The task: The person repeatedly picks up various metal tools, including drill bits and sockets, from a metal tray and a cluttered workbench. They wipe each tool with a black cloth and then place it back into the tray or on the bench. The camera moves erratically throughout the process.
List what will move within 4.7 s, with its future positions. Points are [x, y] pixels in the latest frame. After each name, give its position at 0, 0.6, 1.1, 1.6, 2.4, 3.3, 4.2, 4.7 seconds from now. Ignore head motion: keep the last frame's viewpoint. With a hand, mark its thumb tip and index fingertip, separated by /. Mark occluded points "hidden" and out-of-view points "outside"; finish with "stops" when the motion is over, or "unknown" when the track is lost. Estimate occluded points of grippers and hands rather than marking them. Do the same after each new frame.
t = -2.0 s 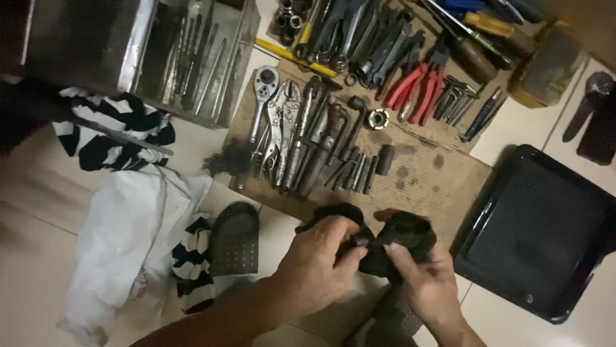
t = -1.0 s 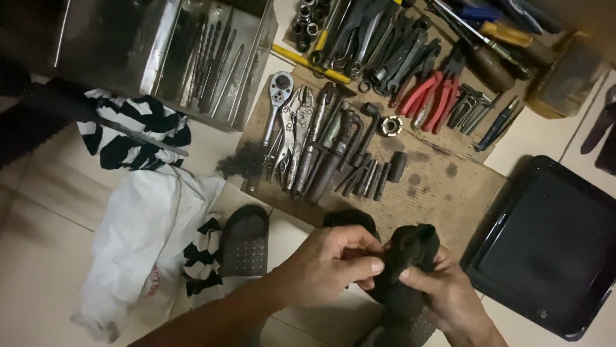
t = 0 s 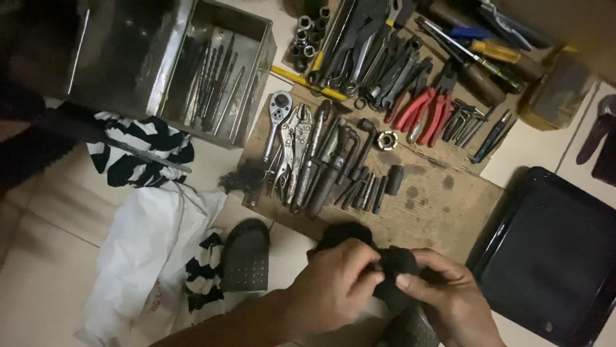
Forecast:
black cloth: [387, 268] [388, 268] [364, 263] [368, 268] [375, 260] [358, 272] [369, 248] [358, 260]
small silver metal socket: [549, 327] [549, 327] [549, 327] [549, 327] [549, 327] hidden [363, 270] [358, 278]
left hand: [377, 275]/[374, 261] [375, 259]/[370, 259] [306, 92]/[296, 83] [286, 63]/[289, 50] [315, 74]/[304, 46] [355, 307]/[344, 289] [363, 262]/[379, 271] [360, 271]/[366, 279]
right hand: [400, 276]/[398, 262] [389, 280]/[391, 257] [408, 269]/[401, 259] [421, 285]/[424, 276] [439, 269]/[432, 261] [557, 318]/[566, 322] [377, 275]/[376, 252] [368, 299]/[363, 287]

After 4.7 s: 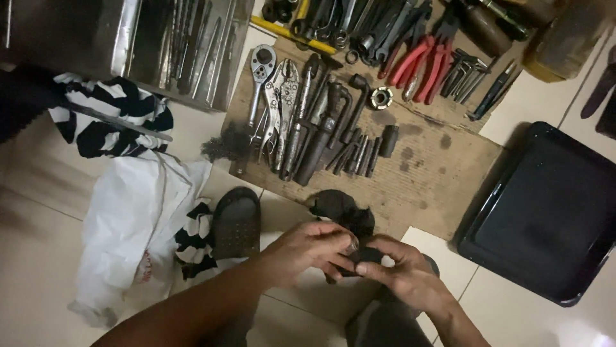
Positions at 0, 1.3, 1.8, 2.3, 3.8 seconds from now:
black cloth: [348, 227] [358, 230] [390, 223] [389, 224] [383, 226]
small silver metal socket: [350, 245] hidden [345, 202] [345, 207] [358, 208]
left hand: [350, 237]/[356, 245] [353, 246]/[345, 250] [338, 194]/[357, 198] [339, 196]/[353, 197] [362, 219]/[367, 192]
right hand: [359, 265]/[354, 253] [366, 268]/[367, 255] [421, 222]/[412, 206] [417, 218]/[410, 206] [398, 216]/[391, 208]

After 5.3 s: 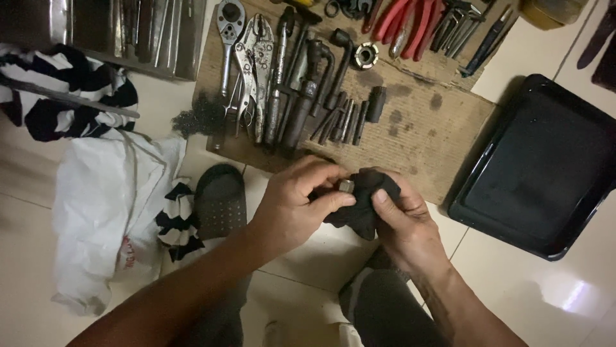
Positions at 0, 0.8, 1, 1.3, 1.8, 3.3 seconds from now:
black cloth: [364, 202] [359, 207] [365, 209] [360, 202] [367, 201] [328, 197]
left hand: [350, 194]/[346, 170] [343, 195]/[343, 190] [350, 204]/[350, 181] [338, 192]/[344, 185] [335, 198]/[340, 188] outside
right hand: [376, 192]/[367, 178] [360, 202]/[358, 186] [361, 194]/[362, 175] [378, 190]/[363, 175] [372, 172]/[363, 164] [347, 221]/[356, 190]

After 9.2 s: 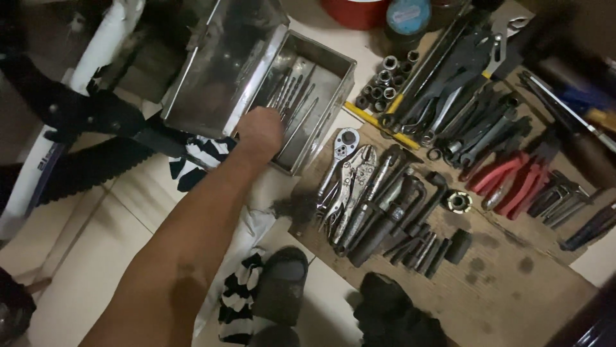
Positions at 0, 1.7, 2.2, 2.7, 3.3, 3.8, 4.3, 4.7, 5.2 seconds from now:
black cloth: hidden hidden [419, 269] [436, 268] [484, 289] [479, 269] [453, 287] [485, 299] [490, 298]
pair of thin metal bits: [301, 125] [282, 105] [385, 238] [414, 260] [418, 269] [442, 297] [425, 310] [425, 285] [440, 289]
left hand: [271, 130]/[268, 130] [287, 112]/[289, 110] [385, 250]/[382, 258] [405, 284]/[393, 294] [414, 300]/[406, 287] [436, 324]/[427, 319] [430, 314]/[428, 322] [430, 306]/[423, 312] [446, 316]/[443, 328]

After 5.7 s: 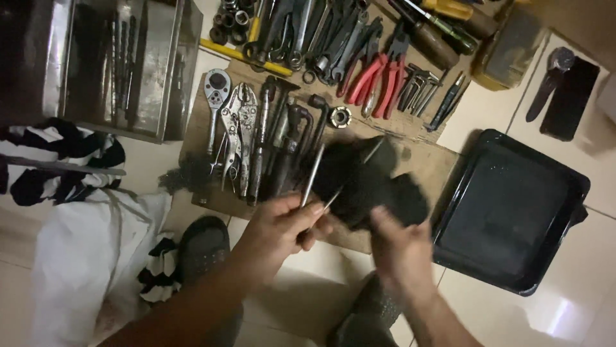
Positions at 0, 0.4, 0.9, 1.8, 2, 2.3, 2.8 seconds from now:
black cloth: [371, 185] [382, 170] [360, 193] [378, 184] [407, 158] [366, 191] [340, 221]
pair of thin metal bits: [321, 191] [332, 194] [330, 185] [343, 195] [341, 203] [328, 187] [315, 162]
left hand: [320, 208]/[328, 219] [329, 213]/[331, 231] [341, 213]/[338, 211] [347, 224]/[349, 216] [338, 233]/[342, 228] [337, 219]/[338, 213] [330, 186]/[333, 180]
right hand: [372, 211]/[389, 240] [389, 167]/[399, 168] [356, 213]/[356, 217] [374, 182]/[378, 167] [426, 156]/[437, 161] [375, 224]/[374, 193] [350, 248]/[348, 225]

